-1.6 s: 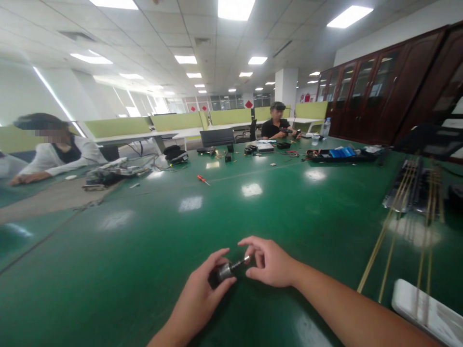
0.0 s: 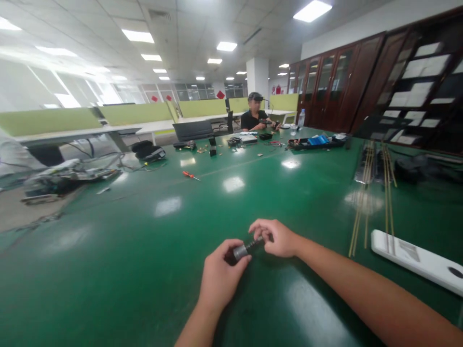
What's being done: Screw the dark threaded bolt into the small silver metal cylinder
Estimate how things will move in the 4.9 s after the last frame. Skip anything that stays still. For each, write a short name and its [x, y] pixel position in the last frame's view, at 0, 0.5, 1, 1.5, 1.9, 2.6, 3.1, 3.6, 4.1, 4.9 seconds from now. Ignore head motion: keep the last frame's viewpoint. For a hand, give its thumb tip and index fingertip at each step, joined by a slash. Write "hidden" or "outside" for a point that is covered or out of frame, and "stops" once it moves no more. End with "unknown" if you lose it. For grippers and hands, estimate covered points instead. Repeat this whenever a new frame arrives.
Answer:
right hand: [267, 247]/[250, 235] [264, 260]/[249, 239] [257, 258]/[249, 246] [256, 256]/[251, 250] [255, 257]/[252, 250] [255, 254]/[253, 253] [255, 252]/[253, 251] [254, 253]/[254, 249] [254, 252]/[254, 250] [258, 251]/[258, 247]

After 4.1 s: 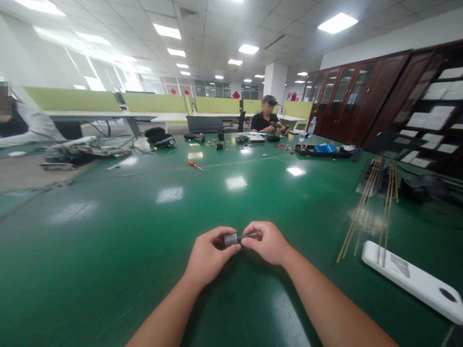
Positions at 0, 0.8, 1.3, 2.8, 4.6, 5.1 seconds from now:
left hand: [238, 245]/[237, 235] [237, 246]/[236, 233] [238, 252]/[240, 238] [231, 341]/[228, 288] unknown
right hand: [243, 242]/[243, 240] [247, 241]/[247, 238] [252, 248]/[254, 245] [265, 281]/[254, 271] [269, 246]/[258, 246] [269, 248]/[258, 246]

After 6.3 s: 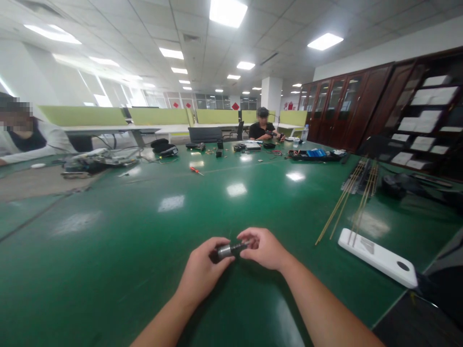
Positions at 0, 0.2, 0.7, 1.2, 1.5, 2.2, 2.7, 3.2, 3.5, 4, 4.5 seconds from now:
right hand: [241, 256]/[237, 241] [241, 258]/[236, 246] [240, 257]/[236, 250] [239, 257]/[234, 251] [240, 258]/[235, 252] [239, 257]/[236, 252] [239, 256]/[236, 252] [239, 256]/[237, 252] [239, 255]/[237, 251] stops

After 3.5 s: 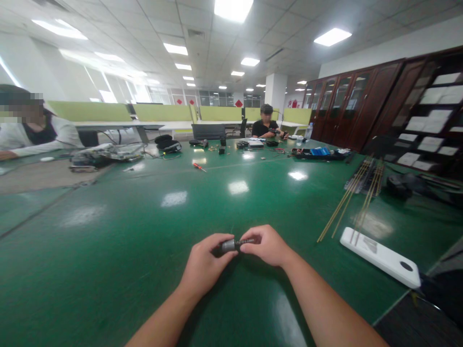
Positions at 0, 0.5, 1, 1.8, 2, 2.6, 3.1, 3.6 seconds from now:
left hand: [233, 251]/[234, 240] [233, 251]/[233, 239] [233, 249]/[232, 238] [232, 249]/[232, 236] [232, 248]/[231, 237] [230, 246]/[230, 235] stops
right hand: [241, 249]/[239, 245] [242, 248]/[240, 244] [243, 245]/[241, 243] [245, 243]/[244, 242] [244, 242]/[244, 241] [247, 240]/[247, 239] [247, 240]/[247, 238] [250, 234]/[250, 233]

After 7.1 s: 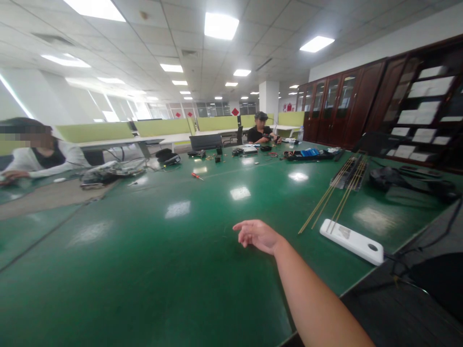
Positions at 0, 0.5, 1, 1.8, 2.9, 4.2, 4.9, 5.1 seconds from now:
right hand: [241, 229]/[234, 230] [241, 230]/[234, 229] [240, 232]/[237, 228] [232, 247]/[229, 234] [228, 244]/[226, 245] stops

